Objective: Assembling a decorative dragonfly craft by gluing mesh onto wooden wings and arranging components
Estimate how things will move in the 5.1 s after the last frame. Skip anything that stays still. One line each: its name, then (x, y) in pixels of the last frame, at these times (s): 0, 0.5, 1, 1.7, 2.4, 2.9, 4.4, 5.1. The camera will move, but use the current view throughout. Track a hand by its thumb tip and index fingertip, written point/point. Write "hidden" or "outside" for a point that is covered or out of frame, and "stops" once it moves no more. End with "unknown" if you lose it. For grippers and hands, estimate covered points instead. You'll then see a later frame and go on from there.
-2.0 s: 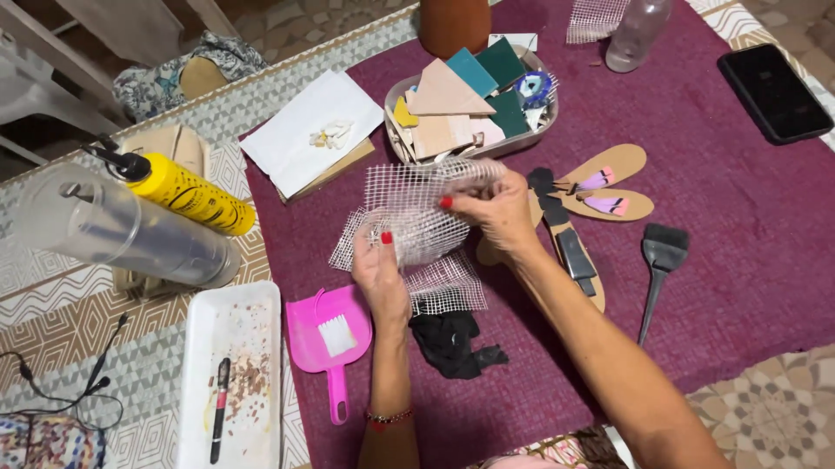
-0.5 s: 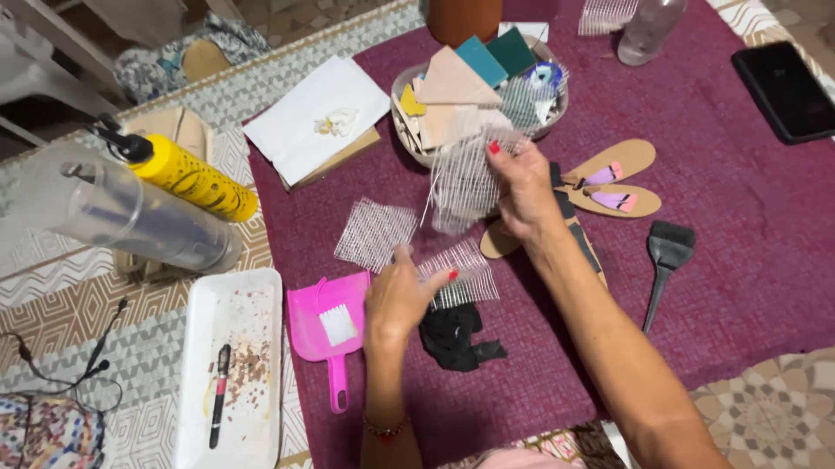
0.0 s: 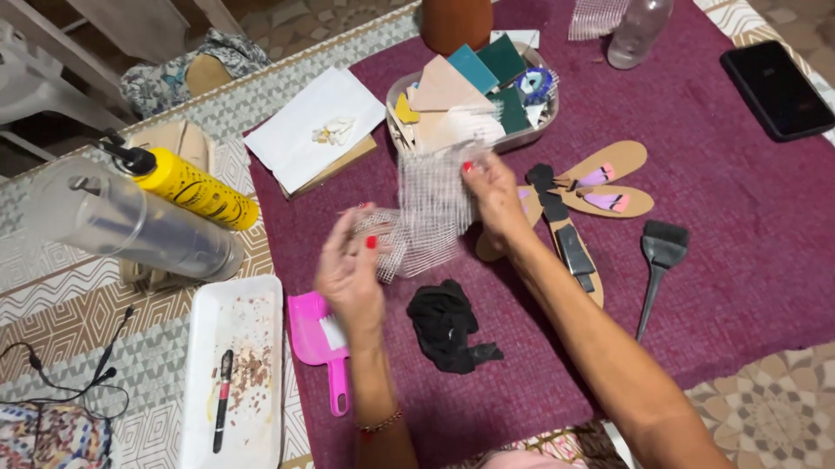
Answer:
stack of white mesh pieces: (437, 189) (421, 211) (418, 216) (480, 187) (436, 206) (411, 234) stops
white mesh square: (374, 232) (374, 232) (374, 232) (374, 232) (316, 216) (337, 199) (354, 207) (441, 261)
left hand: (375, 239)/(351, 211) (385, 231)/(373, 199) (381, 233)/(379, 198) (354, 235)/(315, 208) (316, 239)/(311, 237) (358, 227)/(334, 221) (392, 231)/(395, 226) (429, 304)/(424, 299)
right hand: (464, 162)/(462, 154) (437, 189)/(425, 181) (406, 222)/(415, 196) (500, 151)/(488, 173) (452, 186)/(463, 158) (412, 206)/(426, 170) (404, 230)/(398, 228) (529, 133)/(526, 138)

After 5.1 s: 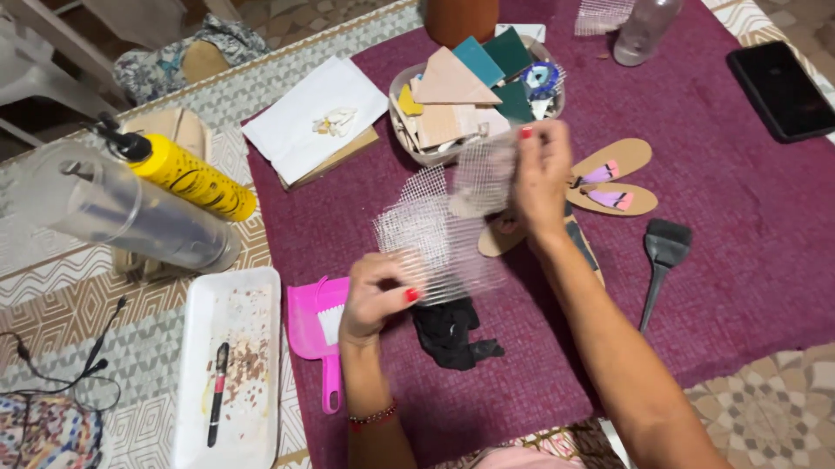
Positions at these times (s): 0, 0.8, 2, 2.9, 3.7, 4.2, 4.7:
white mesh square: (441, 258) (402, 217) (402, 232) (402, 232) (402, 232) hidden hidden
second white mesh square: (485, 173) (455, 188) (457, 208) (473, 192) (399, 224) hidden hidden
left hand: (428, 301)/(422, 297) (381, 237)/(381, 242) (384, 258)/(381, 266) (398, 256)/(403, 240) (387, 265)/(328, 214) (419, 251)/(413, 231) (412, 257)/(415, 236)
right hand: (530, 129)/(527, 134) (453, 170)/(456, 160) (433, 188)/(435, 172) (459, 166)/(453, 184) (414, 191)/(412, 180) (476, 76)/(469, 78) (574, 29)/(586, 42)

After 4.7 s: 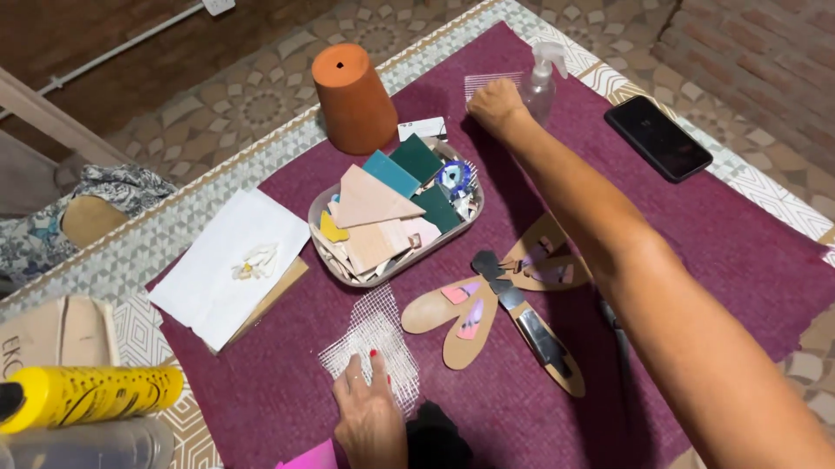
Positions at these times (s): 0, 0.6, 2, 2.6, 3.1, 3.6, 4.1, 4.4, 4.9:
mesh square with black tile body: (489, 91) (414, 176) (341, 389) (312, 407) (369, 364) (363, 378) (358, 382) stops
thin dark curved antenna piece: (499, 141) (499, 141) (499, 141) (472, 193) (446, 245) (377, 347) (377, 356) (376, 362) hidden
left hand: (380, 379)/(377, 354) (356, 376)/(347, 350) (348, 400)/(328, 367) (290, 415)/(269, 360) (353, 368)/(336, 348) (355, 377)/(327, 359) (336, 389)/(327, 376) (352, 385)/(321, 376) (354, 387)/(303, 376)
right hand: (473, 106)/(487, 115) (442, 174)/(435, 181) (488, 202)/(475, 195) (503, 142)/(494, 134) (451, 236)/(447, 233) (390, 352)/(376, 333) (386, 354)/(378, 354) (378, 359)/(373, 361) (387, 364)/(357, 348)

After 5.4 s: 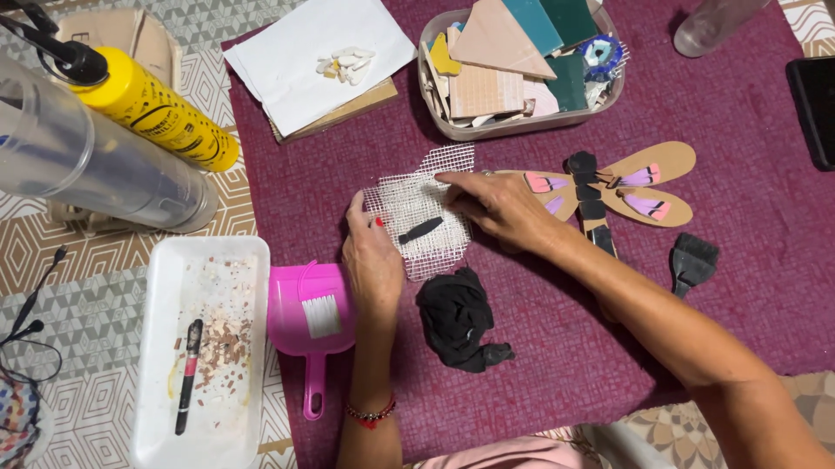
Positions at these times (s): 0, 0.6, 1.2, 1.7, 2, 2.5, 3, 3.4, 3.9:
mesh square with black tile body: (414, 221) (419, 218) (423, 215) (423, 215) (425, 214) (424, 209) (415, 207) (343, 190) (309, 167)
left hand: (375, 225)/(356, 195) (397, 224)/(391, 197) (444, 225)/(436, 218) (443, 225)/(437, 218) (442, 226)/(431, 206) (443, 224)/(440, 216) (433, 213)/(432, 207) (356, 191)/(351, 183) (329, 172)/(322, 166)
right hand: (457, 206)/(438, 178) (458, 212)/(446, 189) (459, 213)/(437, 185) (461, 209)/(434, 169) (464, 209)/(433, 158) (631, 107)/(638, 81) (696, 46)/(806, 12) (730, 48)/(796, 46) (381, 28)/outside

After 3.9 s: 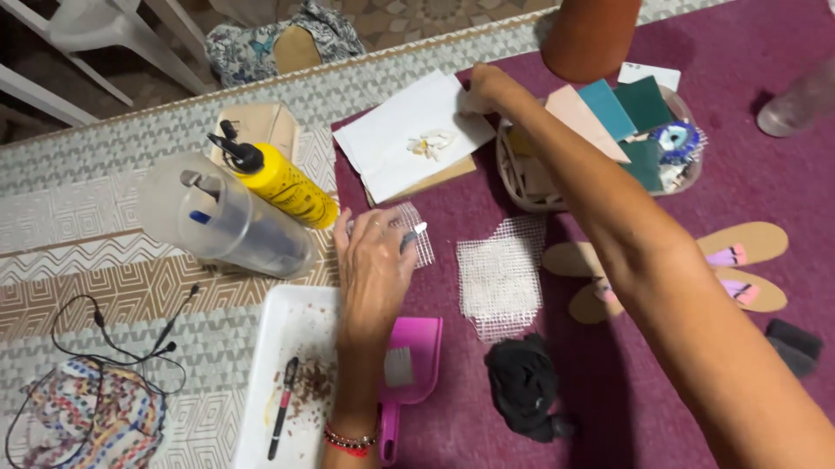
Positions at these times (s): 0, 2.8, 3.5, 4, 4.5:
mesh square with black tile body: (398, 238) (374, 164) (388, 166) (387, 174) (387, 174)
white paper with tile chips: (415, 134) (473, 94) stops
clear spray bottle: (799, 102) (781, 64) (561, 52) (822, 54) hidden
left hand: (413, 242)/(408, 236) (425, 164)/(419, 162) (400, 148)/(394, 143) (341, 142)/(318, 115) (212, 223)/(196, 205)
right hand: (461, 112)/(476, 84) (745, 82)/(732, 80) (595, 86)/(568, 44) (799, 76)/(834, 22) (608, 130)/(618, 83)

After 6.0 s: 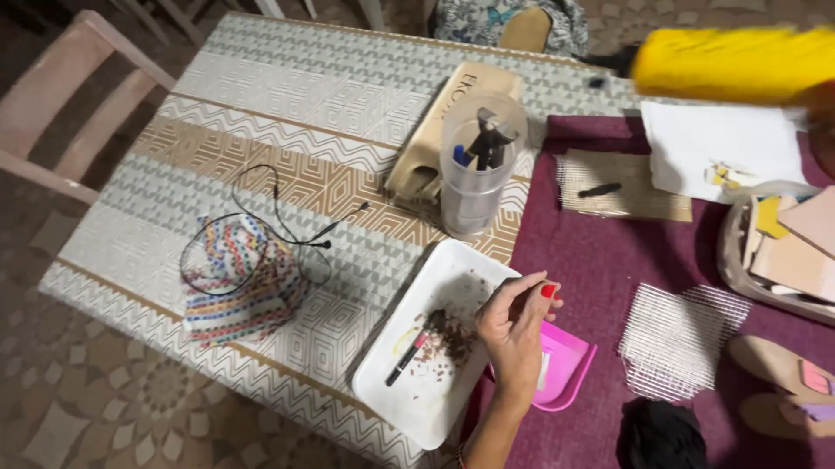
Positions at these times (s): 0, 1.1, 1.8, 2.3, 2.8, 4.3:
yellow glue bottle: (731, 65) (726, 108) (716, 115) (725, 117) (710, 115) (703, 114)
left hand: (547, 290)/(544, 276) (531, 308)/(532, 307) (536, 312)/(531, 308) stops
right hand: (737, 127)/(733, 121) (660, 117)/(717, 91) (661, 110)/(706, 93) (671, 113)/(708, 96) (653, 115)/(706, 92) (647, 109)/(705, 89)

